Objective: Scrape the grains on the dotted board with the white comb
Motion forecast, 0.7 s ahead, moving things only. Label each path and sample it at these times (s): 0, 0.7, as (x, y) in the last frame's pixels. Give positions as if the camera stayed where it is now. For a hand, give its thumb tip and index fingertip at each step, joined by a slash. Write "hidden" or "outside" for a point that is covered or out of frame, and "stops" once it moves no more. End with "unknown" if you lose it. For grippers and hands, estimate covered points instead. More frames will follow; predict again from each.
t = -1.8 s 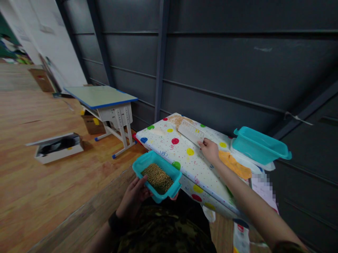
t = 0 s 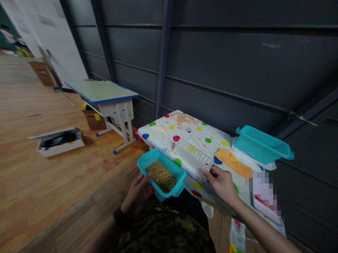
white slotted plastic comb: (193, 156) (192, 148)
right hand: (202, 169)/(202, 174) (202, 160)/(203, 167)

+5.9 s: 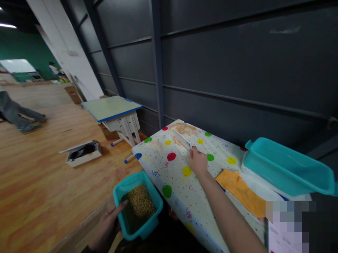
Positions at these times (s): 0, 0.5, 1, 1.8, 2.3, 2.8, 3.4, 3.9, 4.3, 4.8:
white slotted plastic comb: (181, 139) (179, 142) (182, 140) (166, 144) (165, 145) (181, 135) (185, 141) (193, 140) (182, 141) (181, 145)
left hand: (132, 204)/(125, 208) (127, 214)/(120, 218) (131, 205)/(129, 212) (127, 204)/(120, 217) (129, 204)/(123, 213) (123, 207)/(120, 207) (124, 209)/(126, 215) unknown
right hand: (192, 152)/(192, 150) (186, 152)/(186, 155) (187, 151)/(189, 155) (171, 157)/(170, 158) (175, 150)/(176, 151) (185, 144)/(186, 144) (187, 150)/(188, 150) (199, 151)/(199, 150) (195, 152)/(194, 147) (194, 153)/(190, 148)

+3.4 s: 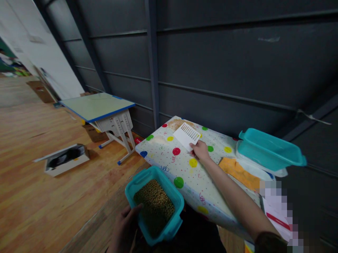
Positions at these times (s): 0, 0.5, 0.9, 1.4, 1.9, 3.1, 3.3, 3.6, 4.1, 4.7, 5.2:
white slotted plastic comb: (186, 136) (193, 135) (183, 136) (183, 140) (183, 143) (184, 143) (185, 140) (184, 143) (181, 144) (182, 146) (186, 164)
right hand: (189, 144)/(190, 144) (200, 144)/(199, 144) (196, 145)/(195, 141) (195, 147)/(191, 142) (194, 148)/(191, 145) (197, 148)/(193, 144) (196, 146)/(193, 143) (195, 148)/(192, 145) (194, 148)/(191, 145) (194, 153)/(192, 155) (200, 172)/(206, 183)

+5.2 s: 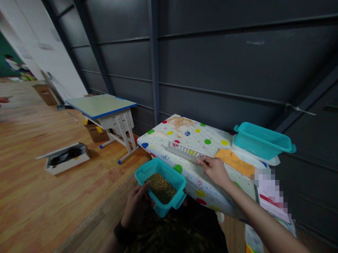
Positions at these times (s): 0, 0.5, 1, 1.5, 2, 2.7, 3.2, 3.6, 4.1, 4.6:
white slotted plastic comb: (185, 153) (187, 154) (184, 138) (183, 142) (182, 150) (187, 163) (186, 149) (186, 168) (179, 156) (177, 157)
small teal container of grains: (160, 185) (160, 183) (160, 185) (159, 184) (160, 183) (160, 182) (158, 181) (157, 180) (156, 180) (153, 179)
left hand: (151, 181)/(147, 193) (151, 180)/(147, 192) (151, 181)/(147, 193) (150, 181)/(146, 194) (151, 181)/(147, 194) (151, 181)/(150, 188) (149, 179)/(149, 185) (149, 179)/(148, 186) (148, 178)/(145, 188) (145, 178)/(142, 188)
right hand: (198, 159)/(203, 169) (199, 160)/(202, 171) (195, 144)/(194, 147) (195, 148)/(193, 152) (196, 157)/(193, 159) (199, 171)/(208, 185) (197, 158)/(199, 166) (199, 174)/(196, 178) (190, 163)/(195, 176) (188, 164)/(192, 175)

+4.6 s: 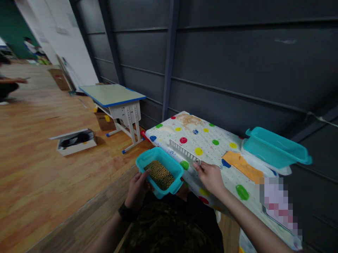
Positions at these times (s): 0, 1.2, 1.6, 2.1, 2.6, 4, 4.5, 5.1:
white slotted plastic comb: (184, 153) (199, 126) (188, 126) (185, 124) (187, 124) (192, 127) (190, 129) (195, 138)
small teal container of grains: (160, 171) hidden (157, 176) (155, 177) (157, 179) (163, 182) (165, 180) (165, 175)
right hand: (195, 161)/(198, 173) (208, 135)/(206, 139) (198, 131)/(197, 132) (195, 131)/(193, 131) (197, 130)/(195, 132) (201, 132)/(201, 137) (197, 133)/(198, 138) (206, 146)/(203, 146)

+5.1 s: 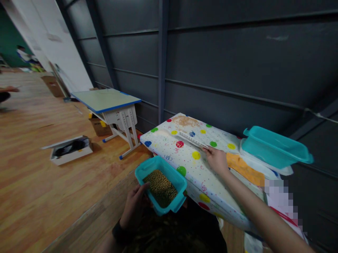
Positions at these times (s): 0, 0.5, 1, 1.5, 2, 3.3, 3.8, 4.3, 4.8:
white slotted plastic comb: (192, 141) (205, 146) (223, 156) (212, 162) (197, 165) (169, 139) (169, 136) (173, 140) (185, 137)
small teal container of grains: (161, 184) (162, 184) (166, 188) (172, 193) (166, 188) (149, 169) (147, 169) (147, 169) (148, 173)
left hand: (150, 182)/(148, 191) (153, 182)/(150, 191) (159, 188)/(156, 195) (165, 192)/(160, 201) (158, 186)/(156, 194) (144, 167)/(139, 176) (141, 167)/(136, 176) (141, 167)/(136, 176) (141, 171)/(136, 182)
right hand: (204, 149)/(201, 148) (217, 158)/(214, 160) (233, 171)/(233, 176) (217, 179)/(217, 190) (207, 182)/(208, 194) (180, 149)/(180, 150) (181, 145)/(182, 150) (183, 151)/(185, 158) (194, 146)/(195, 153)

